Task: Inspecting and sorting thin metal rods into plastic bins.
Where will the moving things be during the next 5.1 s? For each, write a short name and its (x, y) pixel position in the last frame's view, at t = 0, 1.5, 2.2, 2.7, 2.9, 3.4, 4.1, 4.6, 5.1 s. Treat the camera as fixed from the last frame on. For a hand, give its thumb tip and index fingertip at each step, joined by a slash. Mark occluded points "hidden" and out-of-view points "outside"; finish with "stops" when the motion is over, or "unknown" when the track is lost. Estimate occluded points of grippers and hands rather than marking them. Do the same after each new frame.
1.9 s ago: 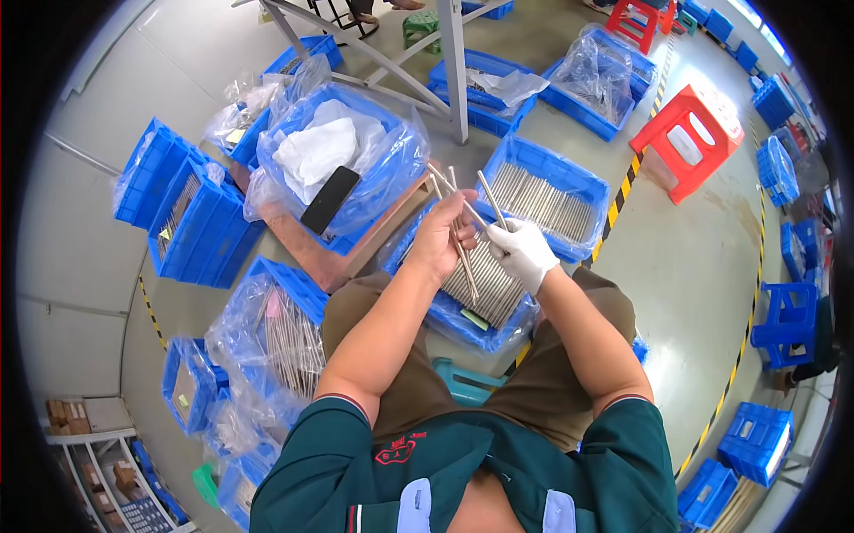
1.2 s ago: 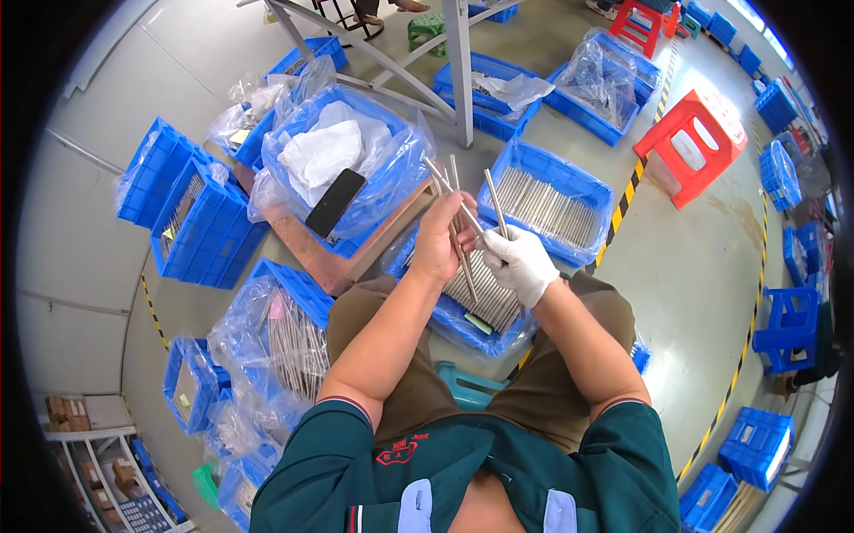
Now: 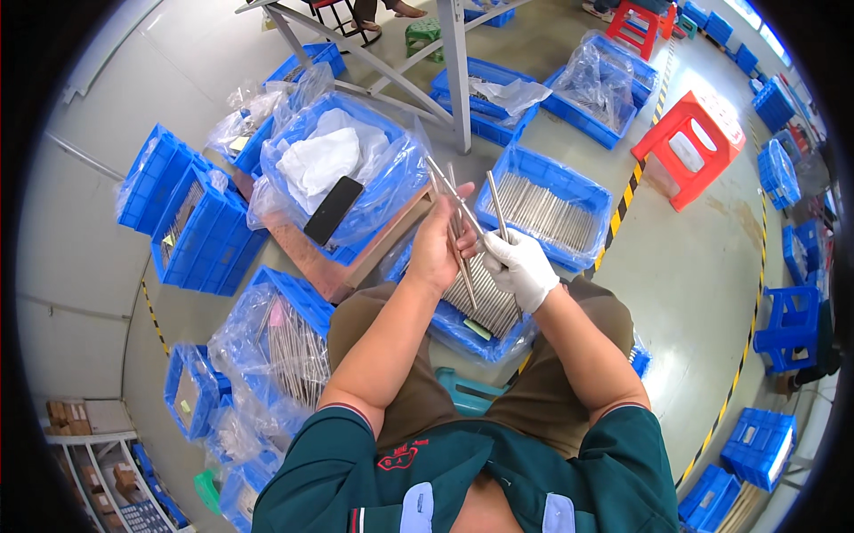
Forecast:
left hand: (444, 196)/(470, 192) (456, 210)/(475, 212) (451, 203)/(467, 198) (456, 198)/(474, 199) (452, 199)/(472, 199) (451, 191)/(461, 202) (437, 174)/(454, 187) (447, 183)/(471, 183) (457, 194)/(476, 197)

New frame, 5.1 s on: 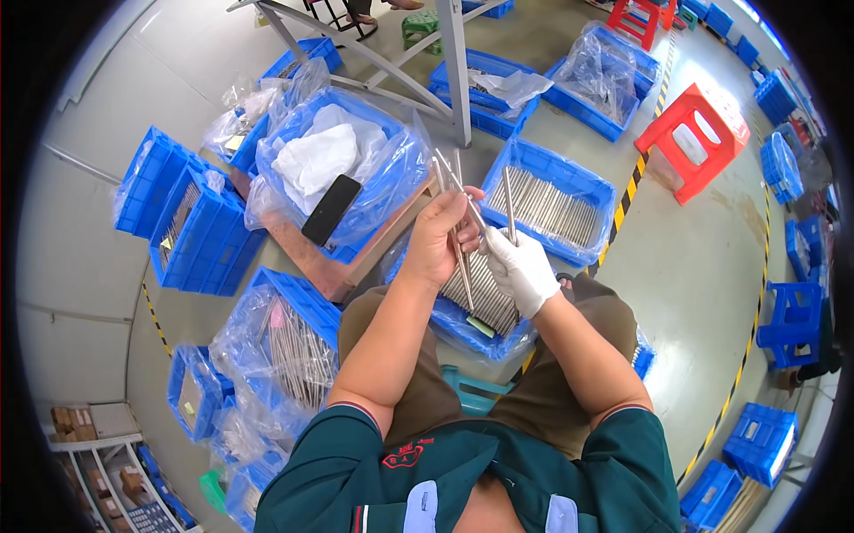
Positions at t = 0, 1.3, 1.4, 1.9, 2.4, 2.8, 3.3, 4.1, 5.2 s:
bunch of thin metal rods: (460, 229) (463, 234) (464, 233) (474, 224) (472, 223) (487, 268) (494, 272) (498, 284) (451, 235)
left hand: (459, 194)/(478, 196) (477, 224)/(492, 213) (476, 225)/(491, 217) (477, 206)/(504, 212) (475, 200)/(485, 217) (498, 227)/(504, 255) (506, 231)/(506, 255) (504, 256)/(506, 281) (431, 192)/(454, 197)
right hand: (493, 226)/(487, 247) (499, 238)/(495, 246) (497, 239)/(493, 250) (503, 222)/(504, 263) (503, 211)/(494, 233) (516, 192)/(513, 215) (510, 191)/(512, 209) (578, 158)/(573, 177) (493, 247)/(481, 236)

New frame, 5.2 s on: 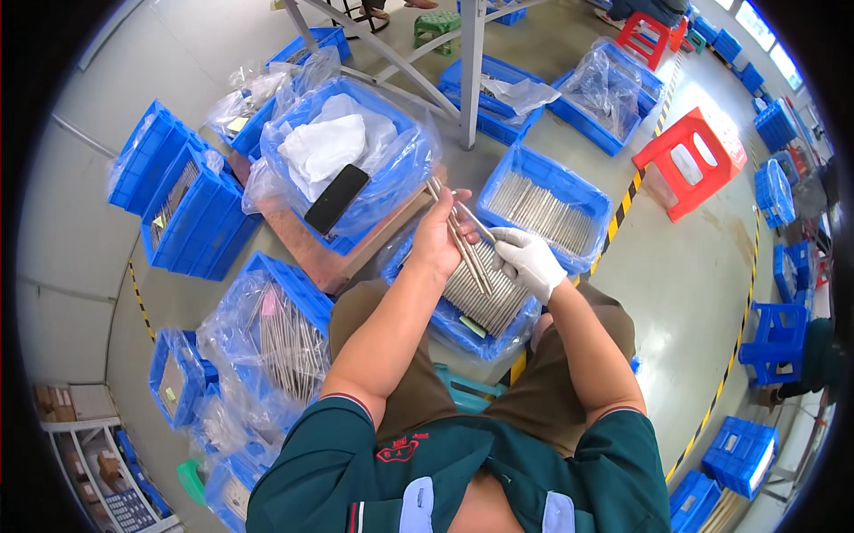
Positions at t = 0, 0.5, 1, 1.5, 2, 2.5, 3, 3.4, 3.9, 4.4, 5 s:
bunch of thin metal rods: (460, 233) (466, 234) (481, 249) (470, 245) (480, 252) (485, 250) (505, 291) (487, 274) (520, 286) (589, 217) (546, 227)
left hand: (444, 189)/(465, 196) (448, 188)/(471, 191) (486, 211)/(506, 213) (471, 205)/(484, 211) (490, 214)/(503, 222) (500, 228)/(506, 242) (523, 271)/(524, 291) (494, 238)/(504, 255) (515, 260)/(522, 269) (487, 249)/(494, 256) (479, 230)/(484, 243)
right hand: (500, 248)/(488, 236) (499, 246)/(490, 229) (500, 226)/(494, 217) (493, 241)/(485, 255) (499, 232)/(492, 246) (517, 203)/(511, 217) (578, 172)/(569, 186) (504, 223)/(504, 244) (535, 233)/(528, 243) (607, 194)/(599, 202) (544, 215)/(545, 218)

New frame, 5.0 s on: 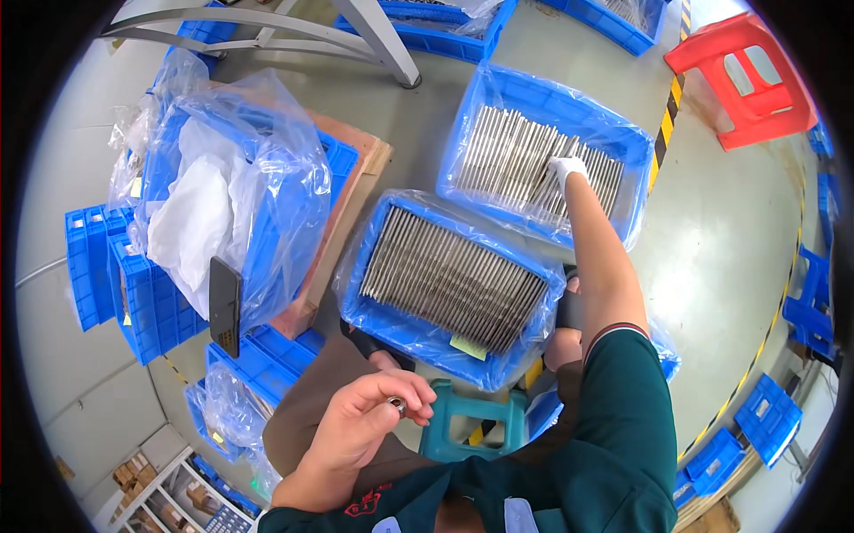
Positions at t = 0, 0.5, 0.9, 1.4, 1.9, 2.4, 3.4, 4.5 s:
bunch of thin metal rods: hidden hidden hidden hidden hidden (448, 265) (430, 366) (442, 403)
small metal ring gauge: (398, 406) (392, 416) (382, 430) (332, 432) (244, 446) (231, 437) hidden hidden
left hand: (395, 409)/(415, 404) (389, 423)/(413, 413) (375, 441)/(402, 428) (318, 433)/(350, 427) (224, 443)/(259, 441) (211, 429)/(243, 433) (264, 374)/(292, 371) (383, 410)/(413, 409)
right hand: (550, 157)/(552, 158) (559, 166)/(570, 169) (548, 171)/(558, 169) (512, 220)/(528, 213) (435, 274)/(449, 271) (455, 276)/(459, 275) (419, 374)/(425, 371) (429, 429)/(437, 413)

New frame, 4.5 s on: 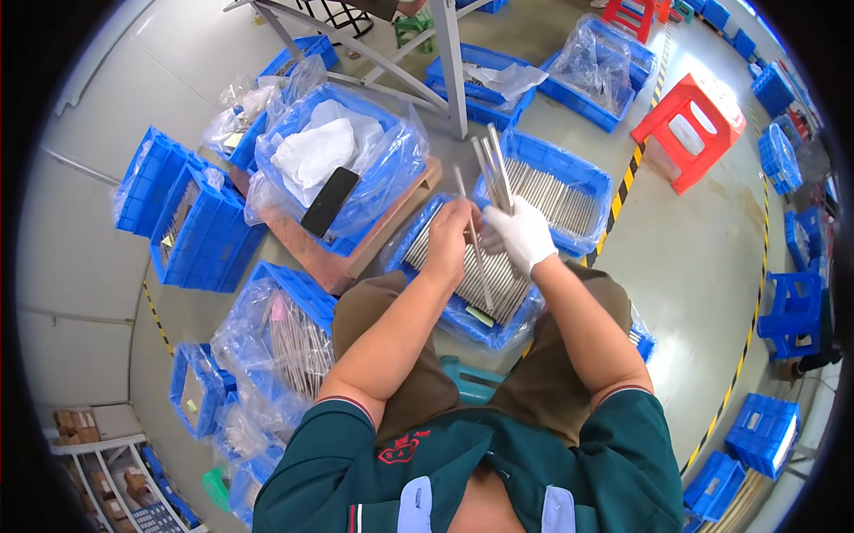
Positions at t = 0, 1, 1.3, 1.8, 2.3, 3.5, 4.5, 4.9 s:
bunch of thin metal rods: (498, 191) (543, 182) (547, 185) (561, 179) (562, 176) (507, 195) (495, 200) (519, 190)
left hand: (465, 201)/(478, 210) (499, 237)/(508, 259) (498, 239)/(504, 261) (494, 239)/(501, 265) (495, 251)/(499, 271) (447, 194)/(457, 207) (466, 201)/(483, 202) (475, 211)/(484, 226)
right hand: (490, 206)/(491, 212) (518, 177)/(527, 194) (520, 178)/(529, 195) (541, 163)/(543, 184) (542, 162)/(542, 179) (502, 208)/(503, 215) (486, 213)/(485, 210) (503, 186)/(506, 200)

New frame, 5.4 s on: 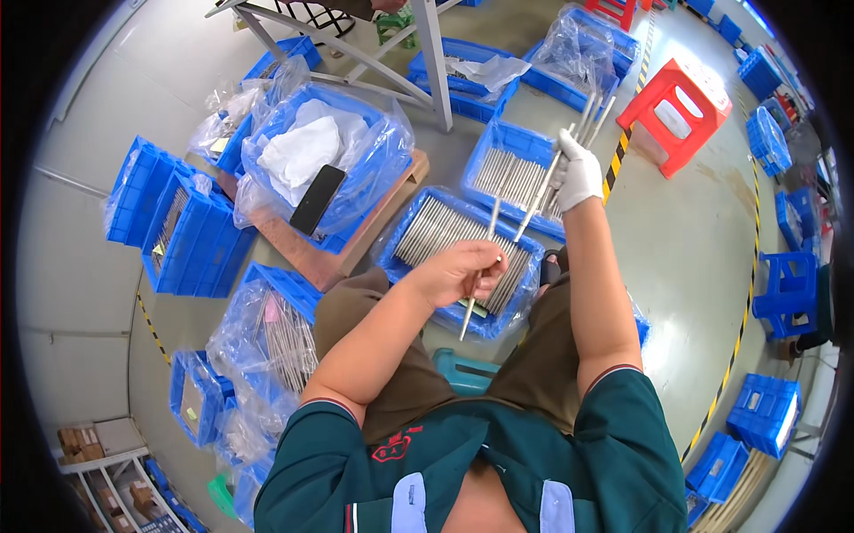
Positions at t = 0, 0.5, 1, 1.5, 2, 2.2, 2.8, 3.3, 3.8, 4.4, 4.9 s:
bunch of thin metal rods: (571, 157) (484, 205) (490, 196) (470, 205) (462, 213) (463, 213) (467, 214) (472, 211) (499, 227) (481, 227) (454, 211)
small metal ring gauge: (500, 259) (486, 245) hidden hidden hidden hidden hidden hidden hidden hidden hidden
left hand: (496, 247)/(502, 267) (479, 232)/(492, 249) (421, 179)/(434, 188) (450, 186)/(465, 190) (437, 184)/(451, 188) (439, 184)/(456, 187) (459, 194)/(474, 199) (465, 203)/(474, 217) (495, 217)/(502, 237) (469, 221)/(480, 244) (447, 199)/(453, 207)
right hand: (564, 128)/(559, 146) (468, 189)/(471, 206) (484, 202)/(480, 214) (476, 210)/(466, 198) (472, 217)/(469, 224) (476, 216)/(476, 221) (476, 206)/(477, 216) (499, 167)/(494, 185) (504, 162)/(507, 176) (482, 179)/(487, 198) (475, 193)/(485, 215)

